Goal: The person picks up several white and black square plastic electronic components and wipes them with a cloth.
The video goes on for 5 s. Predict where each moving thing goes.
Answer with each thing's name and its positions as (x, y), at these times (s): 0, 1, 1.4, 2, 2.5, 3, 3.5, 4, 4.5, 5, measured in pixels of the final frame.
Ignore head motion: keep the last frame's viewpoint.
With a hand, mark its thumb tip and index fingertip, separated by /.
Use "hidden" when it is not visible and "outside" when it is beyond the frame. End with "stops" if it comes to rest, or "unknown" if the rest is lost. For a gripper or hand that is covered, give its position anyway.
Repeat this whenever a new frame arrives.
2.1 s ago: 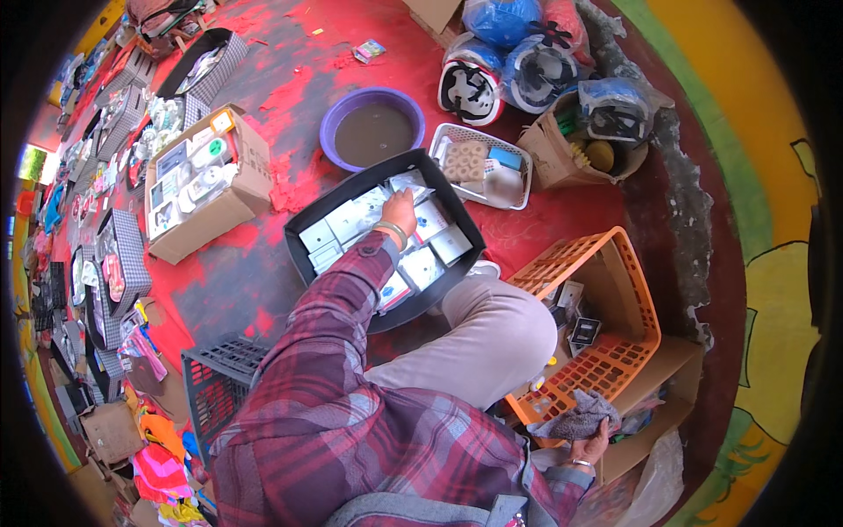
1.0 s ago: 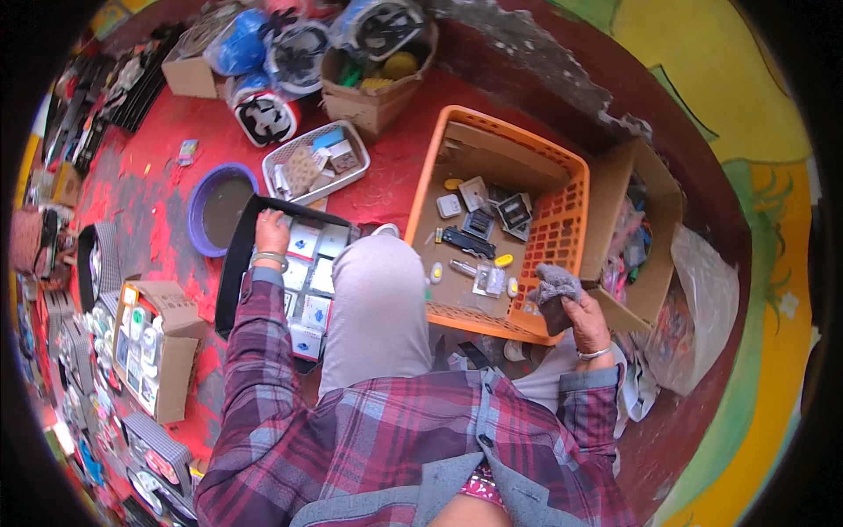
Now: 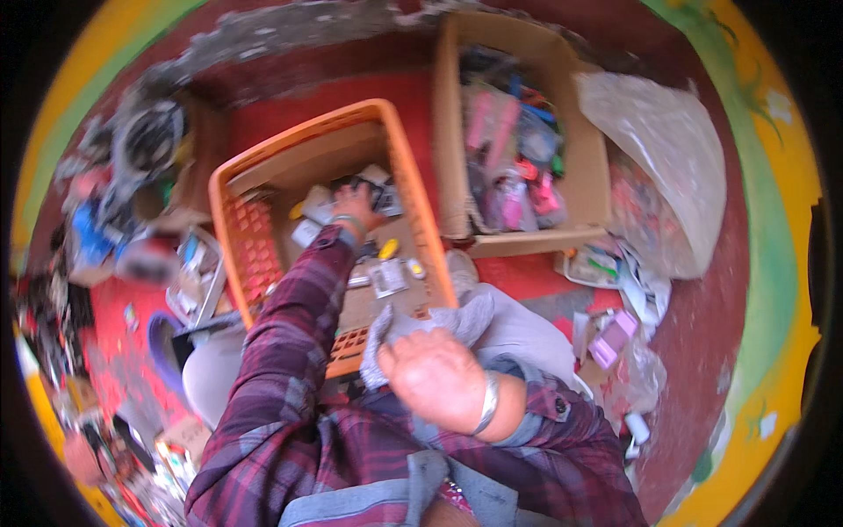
grey cloth: (428, 325) (346, 376) (484, 228) (367, 153) (289, 195) (252, 216) (369, 178) (241, 242) (240, 236) (268, 283)
white square socket plate with black back: hidden (332, 208) (178, 266) (154, 225) (215, 205) (229, 217) (244, 230) (211, 231) (217, 232) (223, 232)
left hand: (381, 219)/(363, 186) (336, 208)/(348, 202) (115, 283)/(189, 215) (109, 243)/(155, 183) (165, 203)/(221, 160) (223, 228)/(278, 183) (193, 211)/(256, 178) (164, 224)/(202, 182) (172, 239)/(232, 185) (177, 234)/(235, 185)
right hand: (399, 374)/(395, 360) (381, 395)/(357, 377) (410, 225)/(422, 175) (308, 156)/(290, 116) (324, 156)/(270, 145) (239, 247)/(243, 192) (388, 109)/(366, 110) (259, 267)/(250, 247) (251, 258)/(240, 243) (252, 243)/(245, 235)

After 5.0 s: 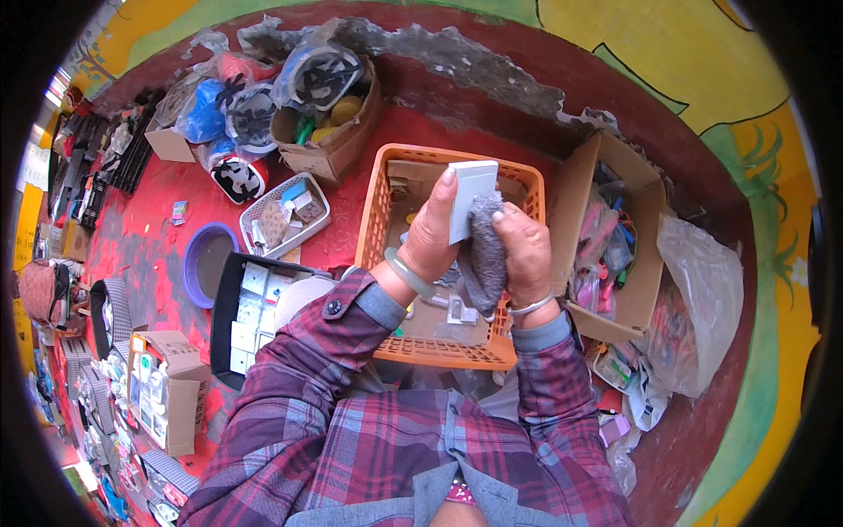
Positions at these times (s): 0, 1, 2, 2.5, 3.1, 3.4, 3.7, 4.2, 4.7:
grey cloth: (483, 250) (535, 230) (502, 203) (460, 198) (539, 220) (498, 201) (517, 199) (514, 229) (486, 223)
white square socket plate with black back: (472, 196) (455, 191) (476, 219) (458, 245) (473, 193) (482, 229) (499, 235) (475, 208) (458, 207)
left hand: (443, 171)/(489, 173) (418, 155)/(478, 165) (459, 182)/(498, 189) (458, 190)/(495, 195) (483, 223)/(485, 160) (497, 257)/(501, 194) (499, 271)/(507, 203) (447, 176)/(496, 175) (428, 172)/(467, 168)
right hand: (494, 218)/(484, 209) (572, 194)/(555, 176) (503, 200)/(505, 171) (466, 221)/(469, 185) (587, 190)/(556, 166) (517, 215)/(500, 180) (539, 196)/(514, 177) (543, 196)/(517, 186) (506, 199)/(492, 173)

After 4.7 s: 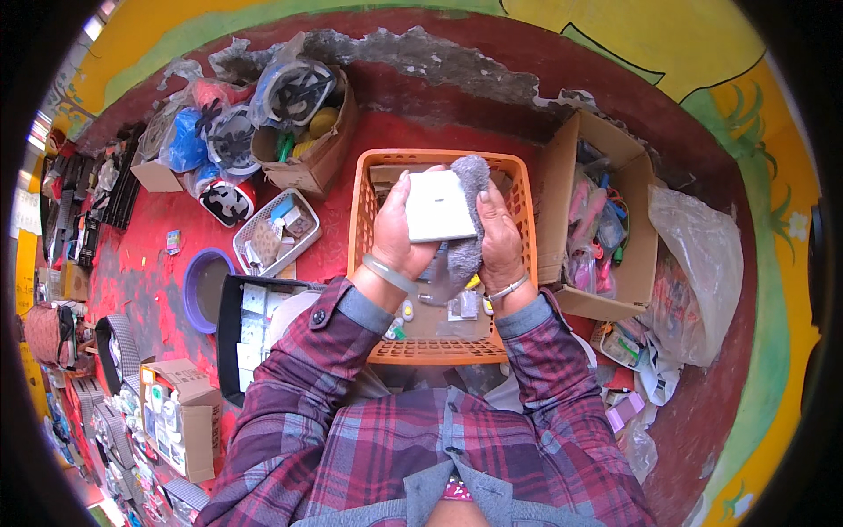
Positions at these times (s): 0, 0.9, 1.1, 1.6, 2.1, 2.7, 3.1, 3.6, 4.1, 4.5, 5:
grey cloth: (468, 217) (440, 209) (432, 213) (441, 206) (502, 209) (476, 204) (490, 194) (540, 203) (527, 175) (517, 182) (491, 212)
white square socket plate with black back: (439, 206) (424, 199) (423, 200) (428, 200) (472, 183) (464, 197) (471, 195) (444, 179) (449, 185) (472, 202) (471, 259)
left hand: (404, 174)/(443, 165) (393, 182)/(425, 179) (393, 182)/(425, 179) (400, 175)/(439, 177) (447, 185)/(459, 174) (467, 206)/(469, 188) (467, 206)/(471, 187) (413, 167)/(438, 162) (417, 170)/(442, 166) (451, 190)/(472, 188) (479, 236)/(481, 242)
right hand: (485, 191)/(468, 167) (439, 237)/(422, 218) (446, 232)/(431, 211) (452, 223)/(444, 199) (527, 182)/(526, 158) (491, 200)/(482, 168) (497, 195)/(495, 161) (572, 177)/(567, 166) (538, 183)/(553, 142) (508, 187)/(530, 149) (497, 223)/(488, 181)

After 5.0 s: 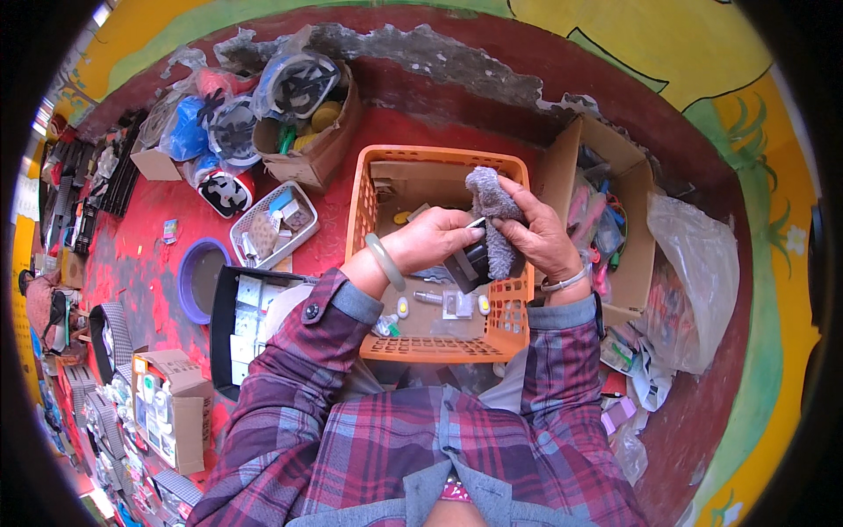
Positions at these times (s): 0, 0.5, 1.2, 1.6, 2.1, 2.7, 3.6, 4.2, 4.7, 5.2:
grey cloth: (493, 211) (517, 207) (513, 200) (507, 204) (514, 215) (555, 195) (427, 208) (489, 179) (516, 190) (471, 225)
white square socket plate with black back: (470, 257) (488, 177) (484, 235) (480, 255) (478, 198) (439, 191) (465, 187) (458, 218) (447, 202) (440, 194)
left hand: (479, 235)/(481, 241) (476, 200)/(480, 175) (473, 226)/(486, 225) (477, 234)/(481, 241) (451, 178)/(473, 174) (397, 159)/(451, 153) (421, 172)/(469, 177) (431, 172)/(480, 179) (409, 157)/(468, 162) (394, 151)/(456, 149)
right hand: (498, 223)/(491, 180) (531, 186)/(545, 168) (509, 206)/(514, 171) (513, 198)/(513, 167) (515, 192)/(509, 165) (581, 167)/(576, 147) (444, 224)/(437, 190) (490, 204)/(489, 171) (519, 184)/(529, 165) (464, 213)/(465, 190)

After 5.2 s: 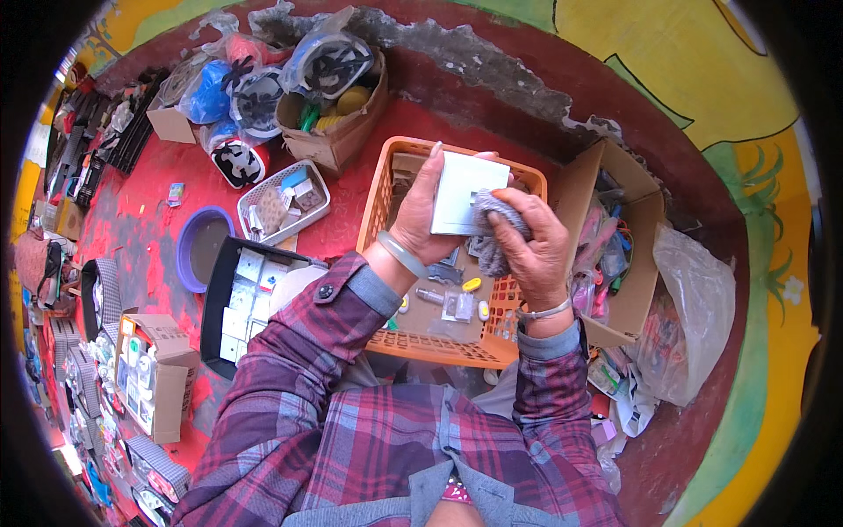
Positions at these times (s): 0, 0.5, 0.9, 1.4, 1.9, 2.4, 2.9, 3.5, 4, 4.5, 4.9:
grey cloth: (498, 231) (478, 234) (487, 246) (538, 248) (507, 221) (544, 238) (503, 196) (466, 210) (524, 220) (502, 194) (516, 192)
white square socket plate with black back: (469, 195) (469, 195) (472, 199) (467, 194) (479, 214) (470, 197) (472, 210) (457, 191) (446, 176) (474, 220) (484, 230)
left hand: (431, 145)/(491, 153) (437, 150)/(490, 154) (443, 156)/(492, 158) (435, 147)/(491, 159) (460, 163)/(505, 180) (441, 148)/(496, 161) (450, 159)/(499, 173) (431, 154)/(472, 160) (404, 132)/(462, 135) (460, 170)/(501, 179) (469, 180)/(499, 190)
right hand: (493, 218)/(497, 195) (480, 230)/(479, 204) (490, 221)/(480, 203) (539, 214)/(529, 202) (509, 213)/(511, 195) (556, 208)/(556, 192) (519, 205)/(523, 170) (477, 232)/(476, 194) (537, 208)/(537, 183) (498, 213)/(510, 172) (516, 214)/(518, 177)

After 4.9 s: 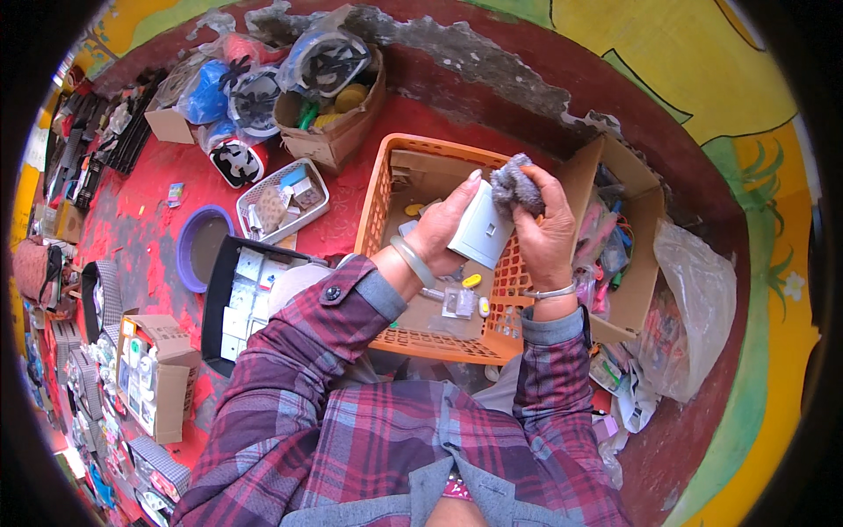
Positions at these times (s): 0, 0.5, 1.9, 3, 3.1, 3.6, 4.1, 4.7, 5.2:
grey cloth: (515, 187) (557, 188) (529, 212) (483, 220) (488, 224) (489, 229) (544, 251) (531, 303) (533, 338)
white square socket plate with black back: (483, 225) (468, 200) (453, 180) (474, 202) (473, 202) (475, 201) (455, 179) (523, 218) (550, 259)
left hand: (468, 175)/(498, 186) (440, 147)/(499, 163) (411, 129)/(470, 132) (458, 156)/(500, 170) (458, 157)/(499, 170) (460, 158)/(500, 168) (411, 128)/(475, 131) (432, 177)/(464, 166) outside
right hand: (515, 210)/(517, 172) (560, 195)/(575, 166) (538, 210)/(539, 185) (496, 230)/(488, 202) (496, 228)/(490, 202) (497, 228)/(493, 205) (553, 224)/(539, 196) (552, 245)/(528, 239) (566, 286)/(547, 277)

